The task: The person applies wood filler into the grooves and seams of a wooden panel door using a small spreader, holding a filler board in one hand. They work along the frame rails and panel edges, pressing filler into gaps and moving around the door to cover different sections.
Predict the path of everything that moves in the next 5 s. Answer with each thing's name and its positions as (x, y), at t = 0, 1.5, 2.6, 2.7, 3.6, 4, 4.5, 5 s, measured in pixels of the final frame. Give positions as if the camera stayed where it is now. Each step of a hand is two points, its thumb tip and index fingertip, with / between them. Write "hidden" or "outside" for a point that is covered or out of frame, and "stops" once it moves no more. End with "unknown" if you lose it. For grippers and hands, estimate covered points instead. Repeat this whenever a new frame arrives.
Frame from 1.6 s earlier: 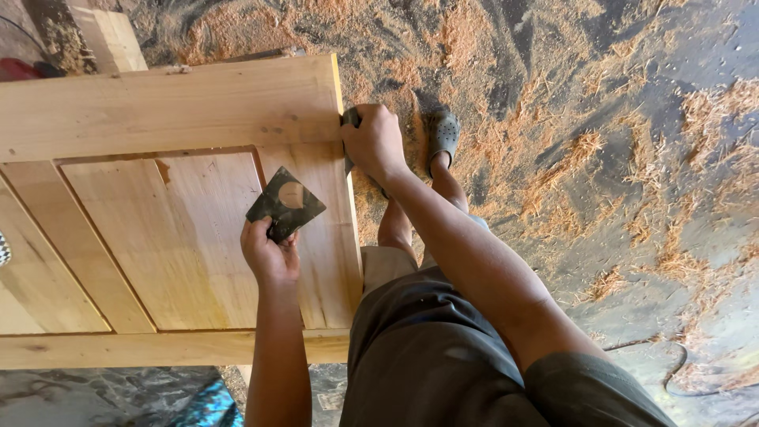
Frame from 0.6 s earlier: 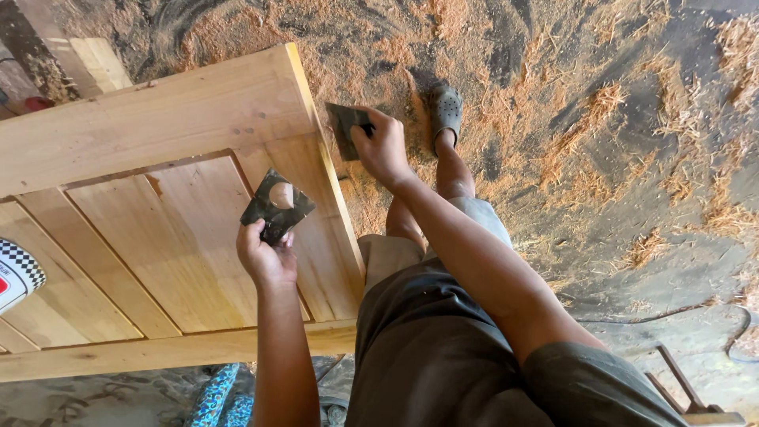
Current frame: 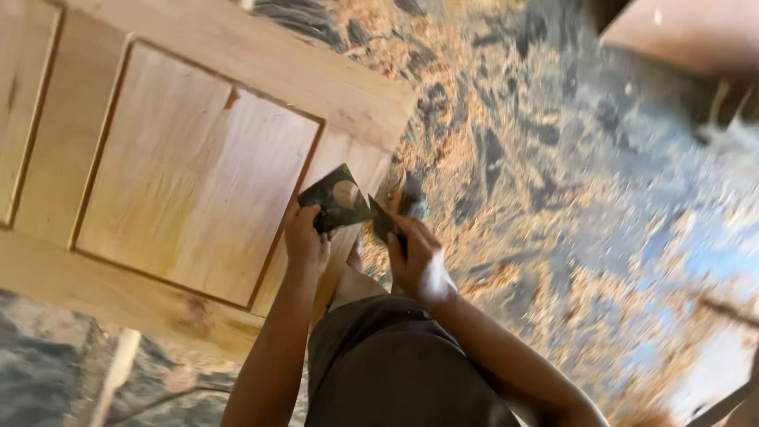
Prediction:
dark square filler board with putty: (334, 199) (229, 386) (177, 329) (171, 329) (211, 321) (227, 322) (225, 326) (208, 327)
small dark flat spreader: (385, 223) outside (259, 324) (265, 313) (297, 332) (310, 326) (328, 317) (307, 320)
left hand: (314, 204)/(318, 199) (215, 394)/(221, 383) (158, 328)/(165, 318) (151, 328)/(159, 322) (194, 320)/(204, 315) (210, 320)/(220, 311) (209, 321)/(218, 319) (190, 325)/(199, 320)
right hand: (396, 237)/(393, 219) outside (269, 323)/(259, 313) (271, 317)/(262, 310) (304, 330)/(302, 321) (317, 332)/(311, 321) (333, 321)/(328, 314) (315, 323)/(299, 312)

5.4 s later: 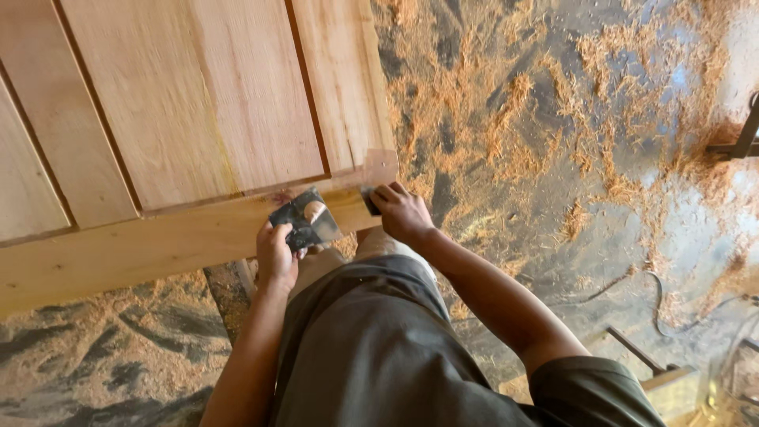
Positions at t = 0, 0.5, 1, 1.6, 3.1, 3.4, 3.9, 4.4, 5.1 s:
dark square filler board with putty: (305, 219) (304, 223) (302, 224) (289, 232) (261, 244) (251, 254) (239, 276) (231, 272) (219, 276)
small dark flat spreader: (371, 200) (362, 217) (410, 154) (348, 209) (354, 182) (301, 206) (311, 220) (287, 212) (251, 224)
left hand: (287, 224)/(292, 214) (287, 227)/(293, 218) (286, 228)/(290, 219) (272, 236)/(276, 231) (246, 252)/(250, 244) (234, 261)/(236, 251) (223, 285)/(225, 281) (215, 282)/(216, 272) (203, 285)/(206, 279)
right hand: (384, 196)/(371, 192) (369, 212)/(356, 213) (403, 147)/(398, 144) (346, 225)/(336, 203) (361, 193)/(360, 182) (311, 218)/(300, 202) (319, 214)/(307, 204) (294, 210)/(280, 203) (262, 227)/(243, 212)

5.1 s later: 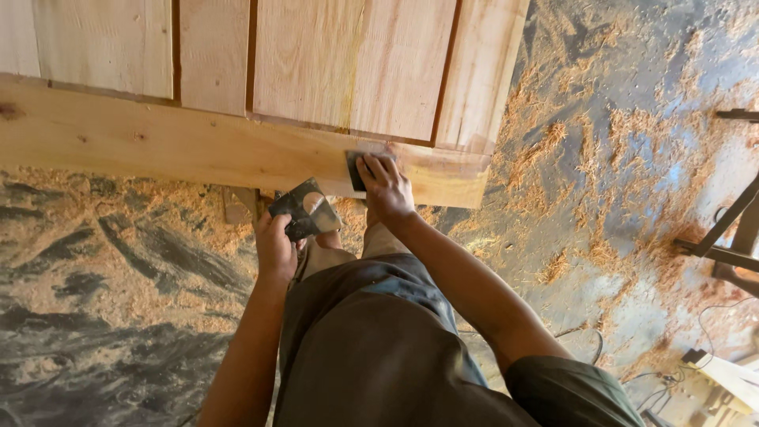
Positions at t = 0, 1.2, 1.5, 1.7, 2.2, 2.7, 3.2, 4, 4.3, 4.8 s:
dark square filler board with putty: (305, 210) (314, 203) (307, 203) (295, 199) (303, 204) (299, 203) (395, 189) (489, 197) (476, 220) (429, 165)
small dark flat spreader: (363, 170) (370, 200) (380, 175) (340, 194) (384, 164) (372, 160) (440, 183) (562, 225) (544, 240) (487, 168)
left hand: (287, 214)/(291, 209) (297, 205)/(297, 199) (288, 203)/(289, 198) (276, 202)/(279, 199) (284, 206)/(286, 202) (279, 205)/(282, 205) (377, 194)/(382, 189) (485, 180)/(487, 178) (472, 204)/(473, 204) (418, 160)/(419, 165)
right hand: (371, 176)/(360, 155) (374, 217)/(364, 193) (377, 191)/(380, 172) (349, 197)/(340, 183) (388, 175)/(379, 150) (383, 162)/(360, 146) (438, 214)/(441, 191) (568, 221)/(553, 217) (555, 229)/(531, 231) (492, 171)/(486, 159)

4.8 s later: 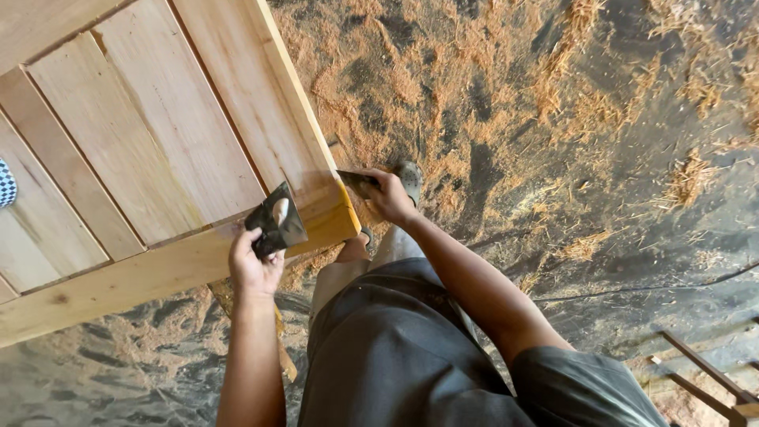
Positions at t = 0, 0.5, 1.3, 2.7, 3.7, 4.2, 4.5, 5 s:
dark square filler board with putty: (275, 222) (290, 236) (279, 255) (246, 237) (291, 203) (280, 247) (274, 241) (257, 223)
small dark flat spreader: (357, 183) (352, 199) (337, 196) (259, 225) (292, 184) (242, 169) (227, 200) (164, 52)
left hand: (255, 227)/(257, 231) (270, 244)/(274, 244) (262, 266)/(267, 259) (237, 244)/(239, 240) (279, 214)/(276, 206) (284, 262)/(278, 257) (280, 254)/(275, 252) (260, 237)/(251, 231)
right hand: (360, 184)/(354, 173) (358, 202)/(349, 189) (343, 200)/(328, 191) (264, 232)/(256, 213) (301, 175)/(288, 201) (242, 159)/(235, 169) (234, 198)/(214, 201) (155, 45)/(147, 54)

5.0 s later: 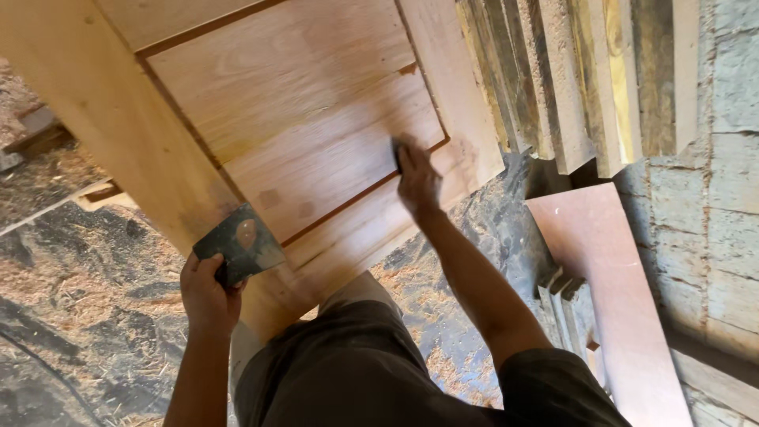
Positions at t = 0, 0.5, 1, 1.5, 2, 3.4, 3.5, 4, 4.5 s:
dark square filler board with putty: (238, 247) (329, 208) (332, 201) (316, 186) (351, 175) (305, 195) (302, 192) (288, 184) (295, 181)
small dark flat spreader: (400, 154) (395, 138) (357, 98) (389, 101) (403, 76) (353, 124) (366, 80) (346, 126) (317, 122)
left hand: (220, 255)/(223, 239) (312, 218)/(312, 208) (315, 211)/(319, 202) (300, 196)/(301, 187) (337, 187)/(337, 175) (288, 206)/(288, 195) (288, 206)/(289, 194) (277, 199)/(278, 188) (280, 189)/(285, 180)
right hand: (406, 151)/(396, 134) (404, 135)/(394, 126) (372, 111)/(354, 98) (408, 99)/(381, 84) (416, 82)/(397, 69) (368, 117)/(345, 107) (372, 100)/(355, 86) (360, 131)/(336, 118) (323, 124)/(306, 120)

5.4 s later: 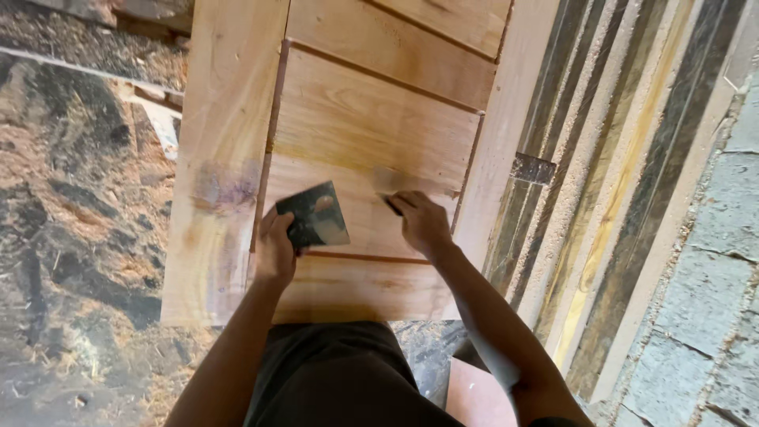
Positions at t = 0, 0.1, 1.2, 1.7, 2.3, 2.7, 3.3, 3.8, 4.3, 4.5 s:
dark square filler board with putty: (312, 216) (315, 220) (251, 230) (247, 230) (268, 221) (328, 202) (223, 224) (250, 266) (255, 220) (278, 213)
small dark flat spreader: (393, 204) (399, 180) (293, 164) (298, 156) (337, 199) (373, 227) (373, 218) (395, 244) (379, 206) (378, 195)
left hand: (287, 210)/(301, 206) (290, 217)/(305, 214) (226, 235)/(236, 231) (223, 234)/(232, 228) (252, 225)/(260, 213) (313, 206)/(317, 196) (207, 242)/(204, 226) (230, 276)/(228, 251) (240, 234)/(237, 220) (264, 231)/(260, 218)
right hand: (407, 214)/(390, 196) (410, 190)/(397, 171) (312, 175)/(291, 151) (314, 175)/(293, 154) (356, 208)/(337, 196) (372, 232)/(367, 208) (382, 221)/(374, 202) (400, 242)/(393, 226) (384, 203)/(380, 188) (380, 196)/(374, 188)

